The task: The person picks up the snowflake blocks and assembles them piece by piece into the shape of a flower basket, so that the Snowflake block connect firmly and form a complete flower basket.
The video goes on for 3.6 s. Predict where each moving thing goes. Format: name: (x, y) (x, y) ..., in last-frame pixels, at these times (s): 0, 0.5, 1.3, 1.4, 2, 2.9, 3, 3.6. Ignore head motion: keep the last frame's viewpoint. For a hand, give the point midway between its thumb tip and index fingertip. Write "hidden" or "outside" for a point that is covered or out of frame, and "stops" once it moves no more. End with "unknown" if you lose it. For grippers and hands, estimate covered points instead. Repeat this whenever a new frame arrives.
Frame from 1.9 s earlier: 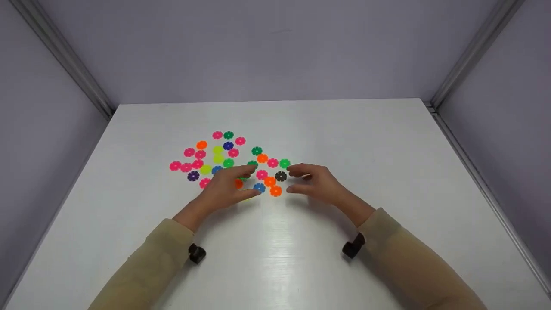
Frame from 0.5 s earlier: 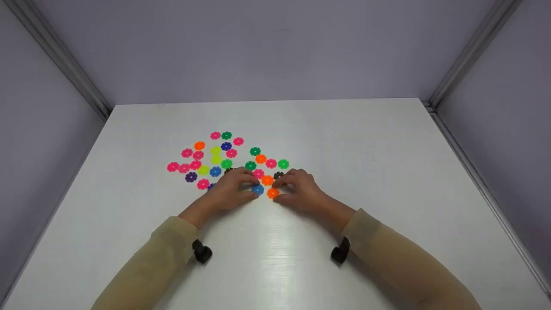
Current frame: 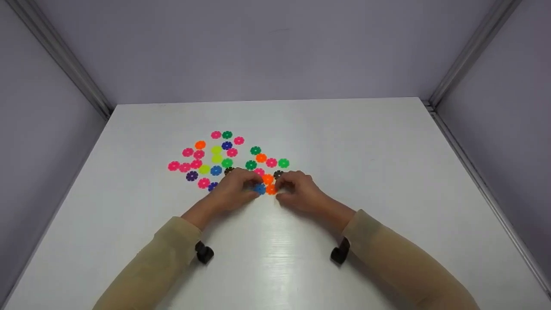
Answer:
orange snowflake block: (271, 189) (271, 192) (295, 190) stops
blue snowflake block: (260, 189) (259, 189) (273, 188) (279, 188) (287, 195) stops
left hand: (263, 188) (262, 188) (275, 186) (280, 187) (289, 195) stops
right hand: (276, 192) (272, 190) (295, 188) (300, 188) (301, 192) stops

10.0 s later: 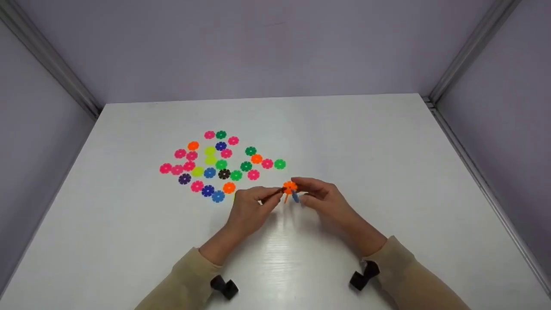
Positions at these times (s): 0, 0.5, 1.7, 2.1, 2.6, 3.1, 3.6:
orange snowflake block: (287, 197) (295, 191) (294, 193) (294, 198) (295, 200) (298, 202) (297, 196)
dark brown snowflake block: (282, 190) (287, 190) (285, 194) (285, 198) (286, 202) stops
pink snowflake block: (253, 174) (253, 174) (270, 182) (279, 191) (281, 194) stops
left hand: (284, 191) (272, 183) (274, 181) (282, 191) (284, 193) stops

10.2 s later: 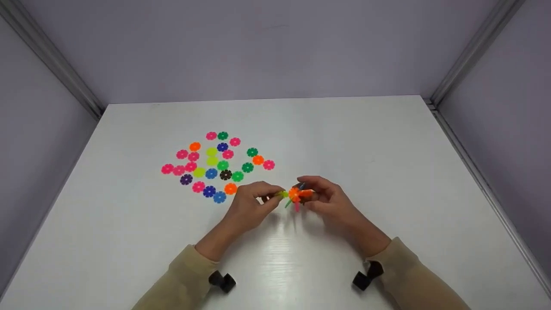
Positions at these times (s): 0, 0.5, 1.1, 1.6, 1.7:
blue snowflake block: (300, 185) (297, 183) (297, 182) (289, 183) (289, 182)
orange snowflake block: (306, 193) (302, 191) (303, 189) (296, 184) (297, 184)

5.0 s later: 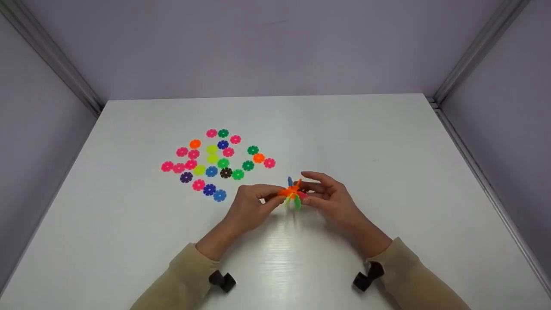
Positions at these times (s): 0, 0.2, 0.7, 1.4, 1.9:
light green snowflake block: (297, 201) (300, 198) (306, 192) stops
yellow snowflake block: (288, 201) (291, 201) (300, 198) stops
left hand: (288, 193) (289, 194) (288, 197) (226, 190) (236, 191)

